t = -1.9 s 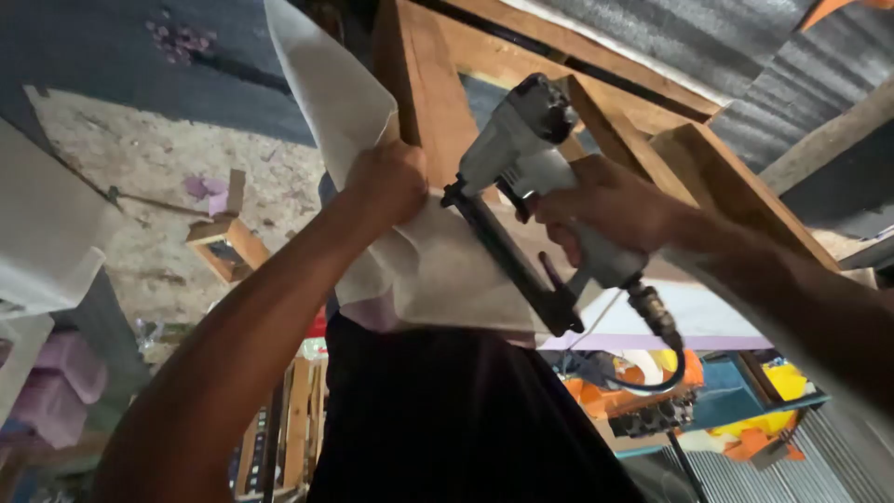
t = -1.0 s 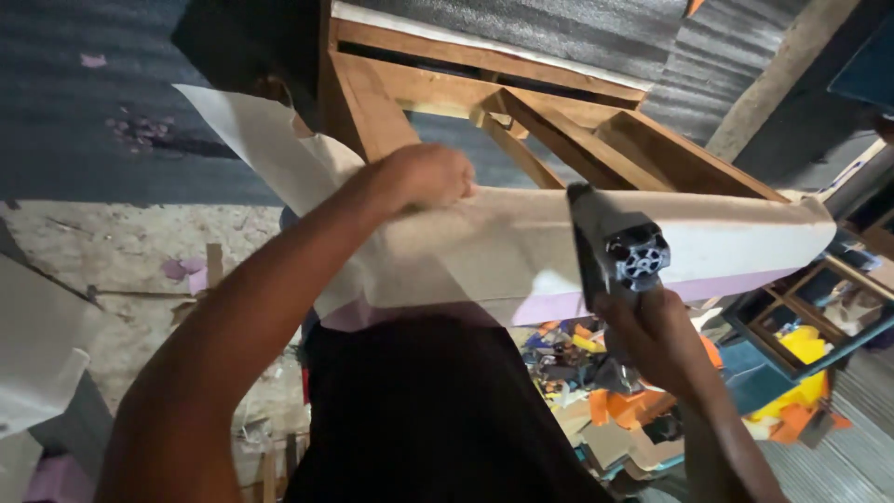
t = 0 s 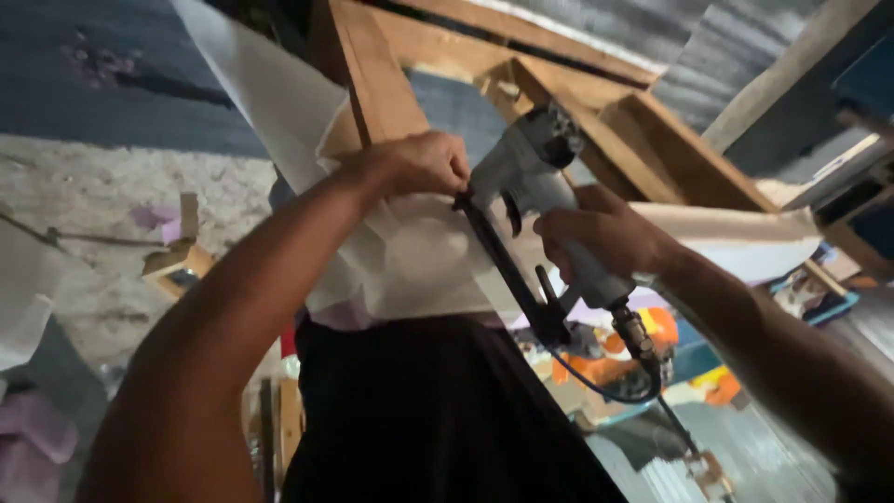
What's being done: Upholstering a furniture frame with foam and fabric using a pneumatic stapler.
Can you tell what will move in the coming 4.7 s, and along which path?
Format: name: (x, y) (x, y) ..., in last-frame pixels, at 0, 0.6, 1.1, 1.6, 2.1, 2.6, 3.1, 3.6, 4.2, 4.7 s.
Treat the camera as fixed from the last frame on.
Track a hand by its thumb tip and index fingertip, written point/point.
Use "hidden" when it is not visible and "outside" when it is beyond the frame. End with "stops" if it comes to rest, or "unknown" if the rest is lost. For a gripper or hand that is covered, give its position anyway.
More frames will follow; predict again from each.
grey pneumatic stapler: (538, 203) (536, 174) (591, 327) (575, 323) (563, 321) (564, 308) (719, 256) (752, 224) (745, 243) (745, 243)
white and purple fabric cover: (482, 263) (525, 264) (538, 284) (602, 323) (583, 262) (625, 283) (616, 254) (596, 242) (578, 217) (583, 230)
left hand: (462, 195)/(458, 188) (419, 116)/(419, 109) (487, 231)/(446, 206) (480, 319)/(496, 283) (579, 309)/(610, 290) (639, 273)/(670, 251) (637, 305)/(668, 293) (581, 295)/(573, 271) (560, 284)/(542, 273) (571, 299)/(560, 283)
right hand: (544, 224)/(559, 255) (547, 202)/(542, 218) (570, 389)/(569, 379) (574, 368)/(574, 367) (581, 356)/(583, 349) (584, 340)/(581, 329) (724, 306)/(747, 303) (751, 274)/(768, 271) (633, 281)/(617, 273) (625, 290)/(617, 280)

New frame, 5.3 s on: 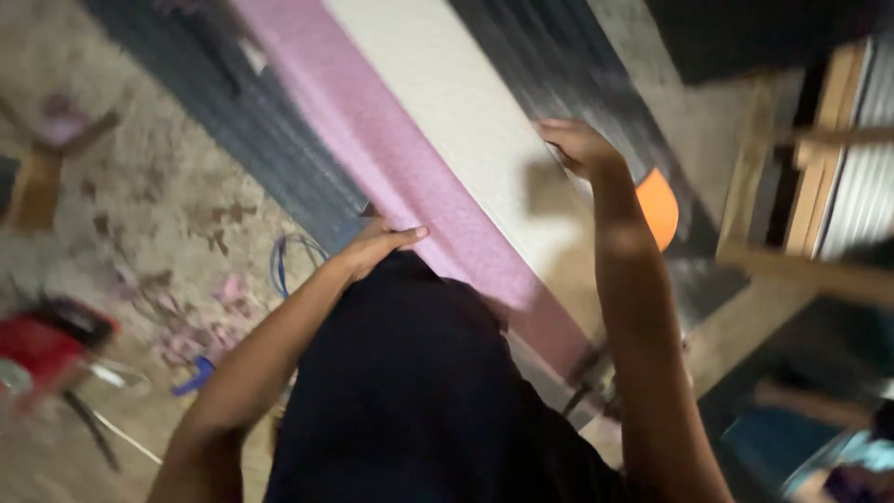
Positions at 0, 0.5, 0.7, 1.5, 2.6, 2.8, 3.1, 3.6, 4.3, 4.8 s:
grey pneumatic stapler: (594, 380) (594, 380) (594, 380) (594, 380) (594, 380) (594, 380) (594, 380) (594, 380) (594, 380) (661, 361)
white and purple fabric cover: (426, 161) (442, 162) (454, 169) (457, 173) (455, 146) (458, 154) (500, 135) (521, 154) (520, 141) (501, 151)
left hand: (421, 229)/(420, 223) (425, 223)/(428, 223) (391, 194)/(407, 190) (417, 185)/(445, 179) (442, 185)/(466, 148) (418, 194)/(452, 186) (471, 146)/(472, 155) (551, 152)/(527, 159) (537, 148)/(520, 146) (526, 159)/(506, 153)
right hand: (534, 129)/(529, 130) (521, 114)/(524, 129) (525, 117)/(519, 128) (541, 127)/(542, 125) (462, 300)/(455, 268) (462, 312)/(454, 277) (555, 285)/(565, 270) (556, 172)/(547, 173) (625, 288)/(652, 280) (663, 313)/(660, 313)

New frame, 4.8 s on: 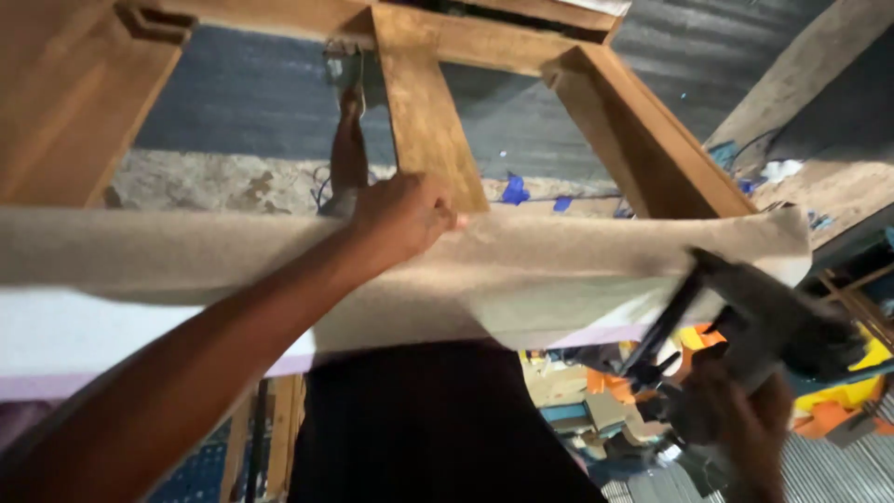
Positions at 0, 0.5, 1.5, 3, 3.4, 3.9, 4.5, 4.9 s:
grey pneumatic stapler: (747, 328) (541, 244) (522, 212) (593, 214) (659, 259) (613, 266) (570, 299) (577, 308)
white and purple fabric cover: (426, 279) (415, 291) (408, 288) (409, 290) (368, 270) (298, 249) (337, 340) (321, 440)
left hand: (467, 218)/(436, 215) (456, 214)/(430, 214) (413, 223)/(396, 225) (461, 117)/(470, 96) (487, 264)/(456, 226) (490, 309)/(505, 268) (302, 325)/(234, 323) (254, 293)/(228, 276)
right hand: (722, 375)/(726, 347) (541, 264)/(553, 284) (528, 230)/(542, 256) (599, 244)/(600, 266) (593, 326)/(610, 303) (561, 326)/(595, 321) (543, 374)/(551, 377) (398, 396)/(384, 426)

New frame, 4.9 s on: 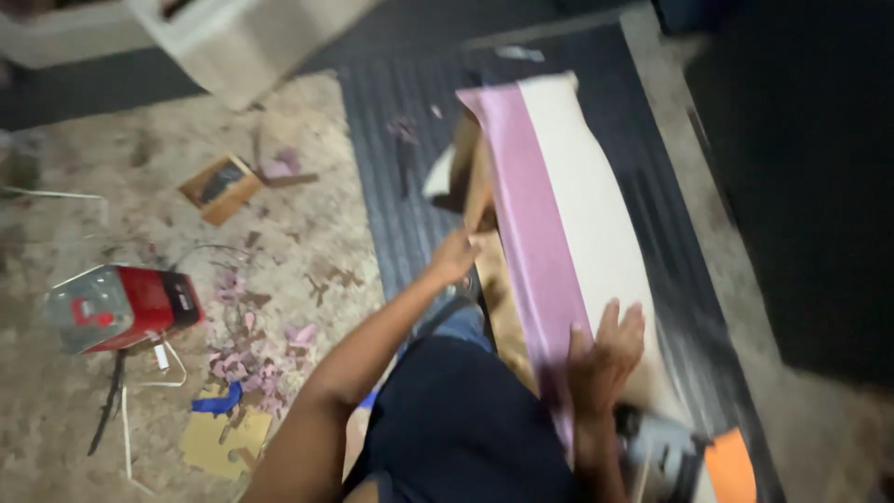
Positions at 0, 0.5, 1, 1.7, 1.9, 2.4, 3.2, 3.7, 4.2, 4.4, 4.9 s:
white and purple fabric cover: (559, 272) (550, 201) (544, 165) (539, 136) (552, 231) (567, 250) (544, 167) (518, 136) (530, 162) (554, 212) (571, 276)
left hand: (482, 244)/(472, 230) (461, 147)/(454, 130) (531, 158)/(542, 140) (565, 102)/(575, 121) (534, 174)/(538, 175) (467, 176)/(464, 175) (451, 128)/(444, 127) (577, 167)/(594, 152) (559, 157)/(575, 139) (544, 176)/(566, 152) (512, 203)/(543, 185)

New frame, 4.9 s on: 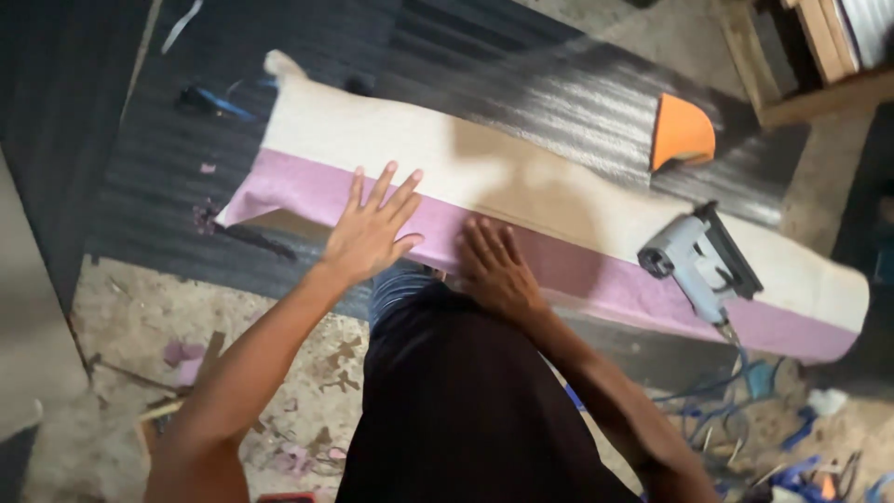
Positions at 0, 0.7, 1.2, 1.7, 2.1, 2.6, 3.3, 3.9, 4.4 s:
grey pneumatic stapler: (701, 261) (701, 261) (701, 261) (701, 261) (701, 261) (701, 261) (701, 261) (774, 276) (629, 125)
white and purple fabric cover: (531, 231) (484, 198) (495, 213) (496, 197) (517, 211) (500, 217) (532, 218) (537, 226) (509, 248)
left hand: (422, 243)/(418, 194) (316, 148)/(297, 116) (299, 198)/(307, 194) (321, 17)/(318, 9) (513, 149)/(494, 168) (550, 187)/(532, 208) (552, 187)/(522, 202) (552, 199)/(540, 214) (542, 226)/(525, 247)
right hand: (459, 280)/(462, 236) (514, 280)/(514, 264) (531, 239)/(531, 242) (525, 235)/(525, 220) (614, 173)/(619, 154) (562, 191)/(550, 195) (711, 269)/(715, 240) (771, 306)/(759, 316) (642, 103)/(642, 131)

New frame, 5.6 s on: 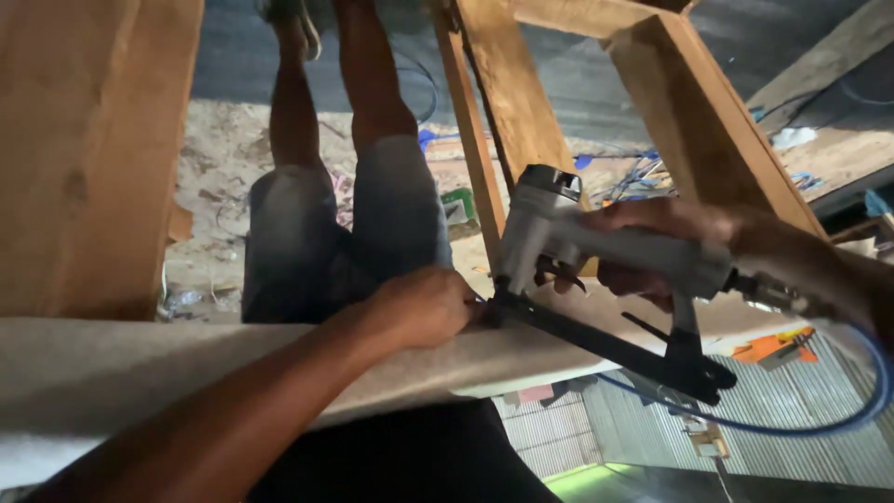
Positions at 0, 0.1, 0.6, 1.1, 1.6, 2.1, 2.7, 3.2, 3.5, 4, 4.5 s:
grey pneumatic stapler: (601, 268) (601, 269) (587, 269) (565, 256) (518, 263) (477, 259) (430, 254) (399, 246) (406, 253) (331, 250) (263, 251)
white and purple fabric cover: (426, 361) (424, 362) (407, 364) (369, 365) (359, 378) (342, 378) (315, 382) (294, 373) (286, 380) (259, 371) (202, 386)
left hand: (479, 310)/(469, 318) (460, 322)/(453, 320) (445, 303)/(419, 311) (404, 316)/(384, 330) (391, 332)/(373, 350) (343, 330)/(341, 336) (293, 331)/(278, 336) (250, 322)/(235, 330) (235, 325)/(187, 337) (177, 327)/(135, 334) (95, 309)/(122, 296)
right hand: (719, 241)/(580, 270) (590, 222)/(581, 271) (576, 213)/(558, 267) (565, 216)/(540, 267) (504, 227)/(507, 290) (474, 211)/(467, 264) (423, 205)/(413, 281) (392, 196)/(383, 278) (405, 211)/(395, 273) (324, 203)/(334, 279) (252, 190)/(267, 277)

